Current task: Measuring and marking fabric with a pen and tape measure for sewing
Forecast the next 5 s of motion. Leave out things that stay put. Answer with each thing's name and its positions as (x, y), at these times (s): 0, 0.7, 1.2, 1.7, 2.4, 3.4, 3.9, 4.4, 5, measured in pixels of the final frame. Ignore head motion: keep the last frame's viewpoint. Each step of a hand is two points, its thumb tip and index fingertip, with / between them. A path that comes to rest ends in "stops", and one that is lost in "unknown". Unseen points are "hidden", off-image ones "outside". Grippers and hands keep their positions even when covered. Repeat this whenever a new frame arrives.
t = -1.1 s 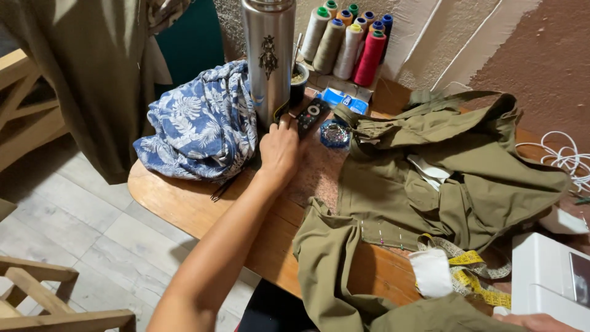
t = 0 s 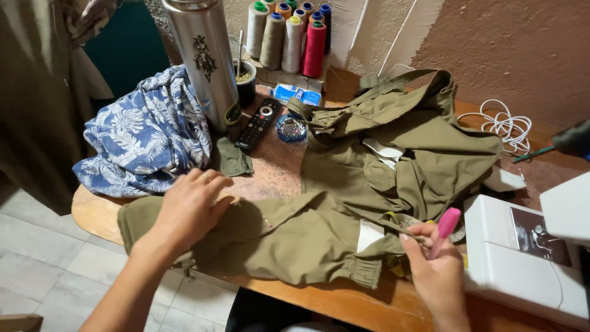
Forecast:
olive green pinned shorts with elastic waistband: (277, 240) (272, 238) (250, 267) (14, 292) (304, 285) (361, 293) (388, 303) (269, 267) (268, 260)
pink pen: (443, 232) (429, 233) (414, 233) (406, 228) (353, 267) (516, 294) (438, 276) (386, 263) (384, 247)
left hand: (232, 199)/(231, 183) (226, 223)/(230, 203) (96, 296)/(80, 298) outside (304, 218)/(303, 235) (266, 299)/(259, 300) outside/(246, 330) (196, 198)/(182, 193) (220, 213)/(228, 184)
right hand: (406, 239)/(407, 236) (406, 244)/(408, 249) (383, 245)/(383, 239) (365, 239)/(355, 236) (325, 287)/(327, 261) (445, 267)/(445, 252) (496, 276)/(492, 263) (384, 276)/(390, 268) (375, 260)/(388, 256)

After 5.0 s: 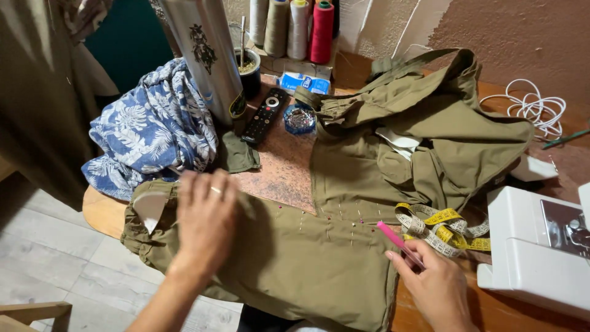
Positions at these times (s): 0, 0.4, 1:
olive green pinned shorts with elastic waistband: (277, 258) (257, 250) (255, 251)
left hand: (227, 212)/(233, 181) (331, 293)/(322, 230) (352, 303)/(343, 239)
right hand: (390, 257)/(403, 252) (397, 260)/(406, 260) (411, 264)/(411, 242)

